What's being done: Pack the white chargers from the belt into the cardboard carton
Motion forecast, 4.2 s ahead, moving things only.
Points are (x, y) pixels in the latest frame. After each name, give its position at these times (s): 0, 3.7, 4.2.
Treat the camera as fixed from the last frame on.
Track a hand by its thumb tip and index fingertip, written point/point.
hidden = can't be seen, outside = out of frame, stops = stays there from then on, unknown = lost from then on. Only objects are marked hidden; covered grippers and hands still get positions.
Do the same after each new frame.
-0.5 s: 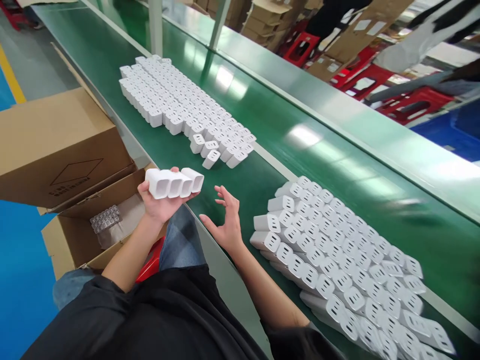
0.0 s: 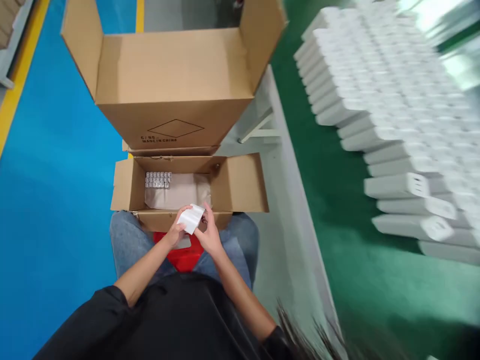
first bunch of white chargers: (191, 218) (153, 187) (153, 187)
left hand: (185, 223)/(192, 208) (163, 203)/(161, 208) (198, 179)/(197, 180)
right hand: (190, 224)/(204, 200) (164, 193)/(161, 189) (352, 233)/(379, 208)

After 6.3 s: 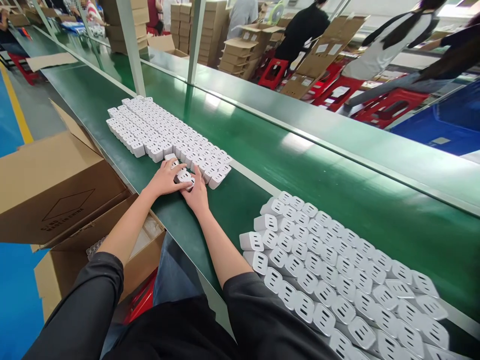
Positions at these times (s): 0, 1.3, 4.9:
second bunch of white chargers: (182, 175) (104, 204) (89, 259)
left hand: (188, 182)/(186, 165) (78, 205)/(115, 183) (95, 259)/(96, 257)
right hand: (181, 185)/(194, 164) (147, 208)/(151, 177) (113, 254)/(108, 252)

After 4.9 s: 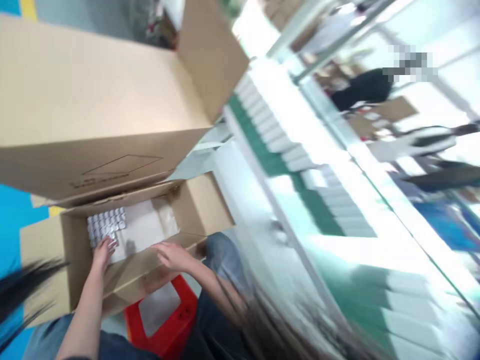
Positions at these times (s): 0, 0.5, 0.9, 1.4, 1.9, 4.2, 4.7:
third bunch of white chargers: hidden (443, 237) (416, 228) (471, 272) outside (119, 223) (116, 223)
white charger: hidden hidden hidden (363, 208) (353, 208) stops
left hand: (112, 239)/(112, 236) (382, 217)/(370, 201) (400, 215)/(385, 195) (412, 248)/(407, 221) (430, 293)/(402, 261) (130, 256)/(130, 248) (130, 255)/(130, 247)
right hand: (168, 256)/(157, 249) (376, 279)/(366, 256) (406, 265)/(417, 249) (409, 287)/(414, 261) (396, 286)/(415, 258) (128, 230)/(132, 221) unknown

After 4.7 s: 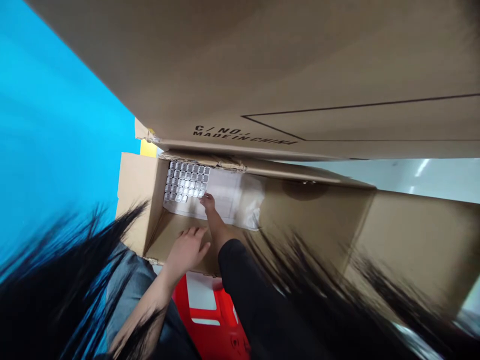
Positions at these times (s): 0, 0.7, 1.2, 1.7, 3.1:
left hand: (207, 243)/(207, 229) (251, 253)/(239, 240) unknown

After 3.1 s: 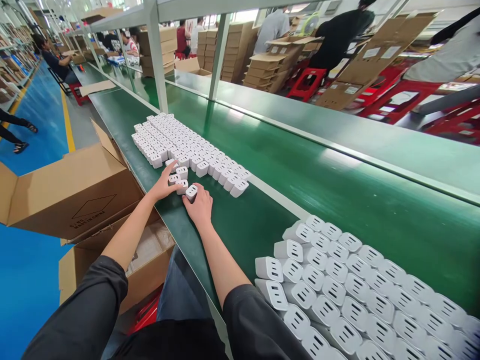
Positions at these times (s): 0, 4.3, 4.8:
left hand: (182, 185)/(178, 162) (104, 271)/(107, 270) (108, 274)/(110, 272)
right hand: (186, 196)/(192, 185) (135, 278)/(137, 276) (143, 269)/(146, 270)

